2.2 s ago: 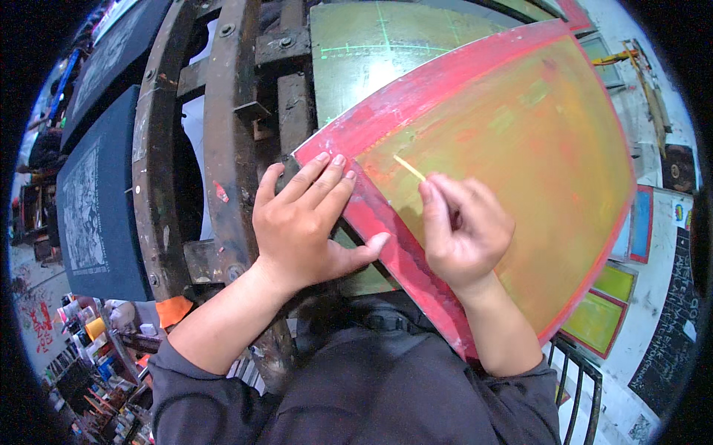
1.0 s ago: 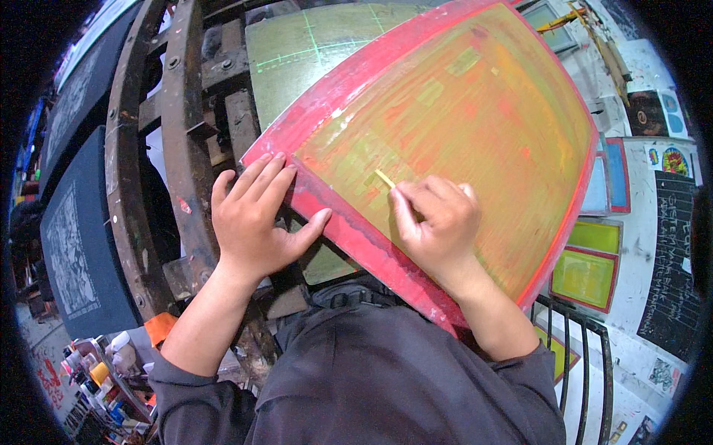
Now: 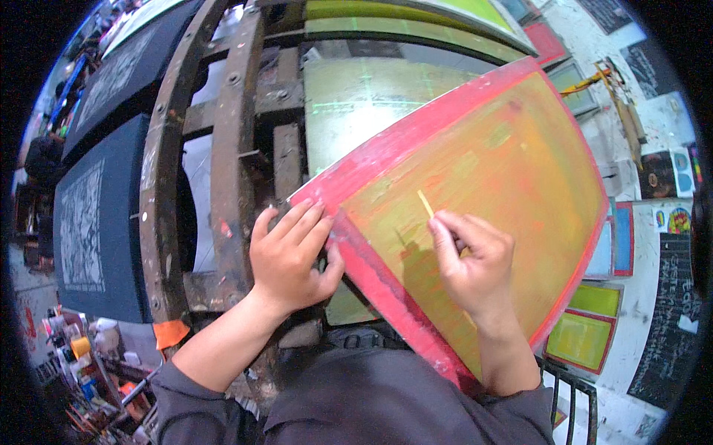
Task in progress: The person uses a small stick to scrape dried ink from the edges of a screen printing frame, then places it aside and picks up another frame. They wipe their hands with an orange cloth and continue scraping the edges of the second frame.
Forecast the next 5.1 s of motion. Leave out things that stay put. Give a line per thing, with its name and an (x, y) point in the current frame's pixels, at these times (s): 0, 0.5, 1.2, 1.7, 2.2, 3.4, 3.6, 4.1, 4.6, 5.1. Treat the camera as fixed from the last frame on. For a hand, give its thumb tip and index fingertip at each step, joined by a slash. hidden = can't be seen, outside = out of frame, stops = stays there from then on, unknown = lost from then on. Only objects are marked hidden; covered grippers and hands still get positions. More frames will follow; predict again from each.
small wooden stick: (427, 205) (363, 227) (358, 224) (357, 220) (355, 222) (356, 228) (355, 224) (372, 197) stops
right hand: (437, 223)/(436, 217) (375, 245)/(374, 236) (369, 243)/(369, 238) (369, 237)/(366, 229) (369, 239)/(366, 231) (366, 240)/(372, 245) (365, 238)/(367, 240) (381, 210)/(377, 213) stops

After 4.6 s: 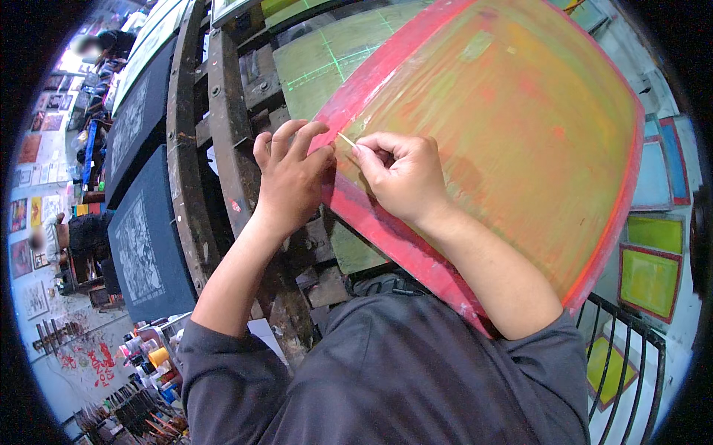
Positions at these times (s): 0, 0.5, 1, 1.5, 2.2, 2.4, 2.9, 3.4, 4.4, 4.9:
left hand: (325, 166)/(329, 155) (319, 162)/(329, 152) (325, 163)/(329, 149) (326, 160)/(329, 145) (319, 163)/(328, 154) (318, 163)/(329, 155) (323, 160)/(329, 149) (269, 128)/(269, 124) (233, 203)/(213, 199) (239, 211)/(234, 203)
right hand: (357, 148)/(357, 154) (358, 147)/(357, 154) (357, 146)/(356, 153) (356, 147)/(355, 154) (356, 149)/(356, 154) (356, 149)/(356, 154) (356, 149)/(355, 155) (357, 150)/(357, 156) (374, 145)/(372, 144) (374, 150)/(374, 149)

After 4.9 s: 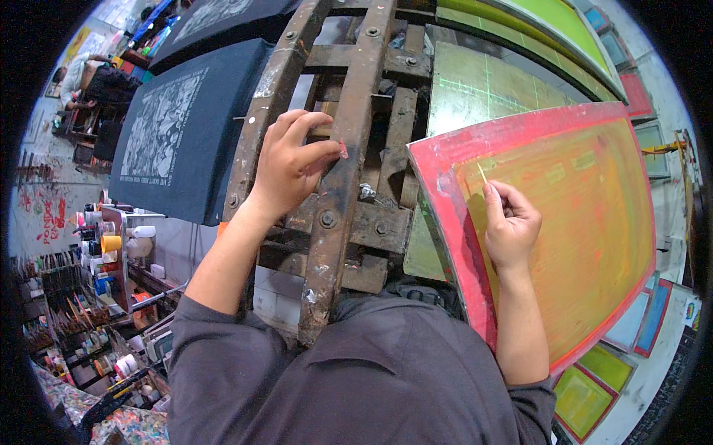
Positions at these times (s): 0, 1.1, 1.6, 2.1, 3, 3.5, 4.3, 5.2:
small wooden stick: (483, 175) (468, 183) (466, 182) (493, 163) (322, 278) (340, 279) hidden hidden
left hand: (332, 155)/(336, 145) (421, 234)/(434, 187) (422, 234)/(435, 187) (400, 204)/(431, 178) (208, 264)/(214, 229) (248, 271)/(241, 242) (423, 355)/(420, 337) (474, 321)/(468, 301)
right hand: (488, 187)/(485, 186) (466, 197)/(469, 203) (463, 198)/(469, 207) (496, 170)/(490, 170) (352, 273)/(345, 264) (395, 274)/(400, 239) (583, 394)/(590, 385) (600, 394)/(602, 387)

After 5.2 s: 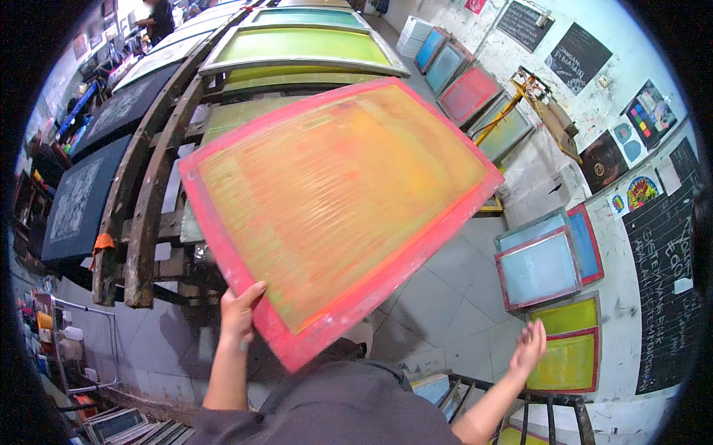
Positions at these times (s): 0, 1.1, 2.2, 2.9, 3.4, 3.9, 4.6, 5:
red-framed orange printing screen: (334, 195) (400, 176) (516, 211) (510, 194) (519, 182) (513, 186) (536, 242) (530, 276)
left hand: (260, 283)/(258, 273) (274, 247)/(267, 257) (443, 158)/(434, 162) (386, 236)/(356, 217) (395, 231)/(374, 213) (460, 168)/(439, 148) (544, 201)/(540, 194) (549, 260)/(548, 251)
right hand: (536, 324)/(537, 318) (527, 197)/(518, 205) (572, 297)/(565, 299) (573, 255)/(575, 253) (580, 261)/(580, 260) (556, 279)/(550, 278) (509, 314)/(497, 318) (487, 379)/(477, 381)

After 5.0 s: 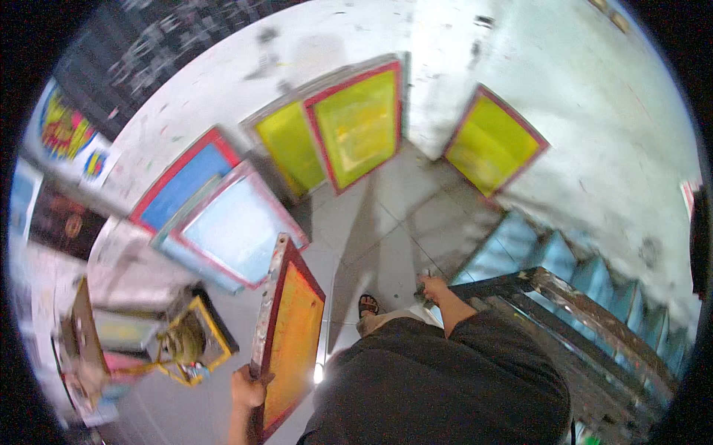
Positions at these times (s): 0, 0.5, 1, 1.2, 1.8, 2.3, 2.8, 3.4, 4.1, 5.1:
red-framed orange printing screen: (287, 339) (325, 233) (377, 163) (381, 153) (377, 147) (353, 146) (362, 138) (362, 138) (362, 138) hidden
red-framed pale blue printing screen: (239, 228) (239, 228) (239, 228) (239, 228) (239, 228) (239, 228) (239, 228) (239, 228) (220, 223) (233, 262)
left hand: (271, 378)/(256, 378) (292, 256)/(280, 252) (353, 161)/(344, 161) (361, 148)/(355, 149) (364, 131)/(364, 130) (353, 126)/(345, 113) (339, 247)/(339, 249) (339, 309)/(347, 314) (406, 284)/(415, 280) (400, 275)/(408, 274)
right hand: (419, 276)/(422, 284) (420, 281)/(425, 280) (427, 243)/(427, 251) (447, 222)/(448, 231) (458, 162)/(459, 170) (442, 142)/(445, 150) (414, 149)/(419, 155) (338, 169)/(342, 170) (254, 183)/(244, 178) (280, 238)/(269, 238)

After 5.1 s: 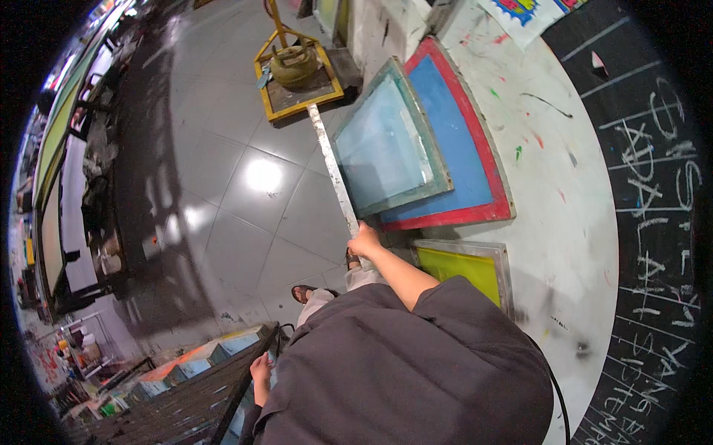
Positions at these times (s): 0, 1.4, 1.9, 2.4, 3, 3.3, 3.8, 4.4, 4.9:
red-framed pale blue printing screen: (336, 178) (86, 183) (78, 264) (68, 280) (53, 236) (53, 229) (51, 233) (54, 243) (61, 237)
left hand: (267, 350)/(268, 354) (100, 318)/(105, 295) (96, 358)/(103, 352) (82, 364)/(85, 357) (51, 306)/(53, 302) (49, 289)/(53, 287) (50, 282)/(57, 282) (48, 292)/(55, 287) (48, 331)/(43, 303)
right hand: (349, 243)/(358, 225) (225, 169)/(215, 139) (116, 174)/(121, 170) (82, 198)/(85, 194) (78, 189)/(87, 185) (72, 203)/(82, 199) (61, 227)/(68, 225) stops

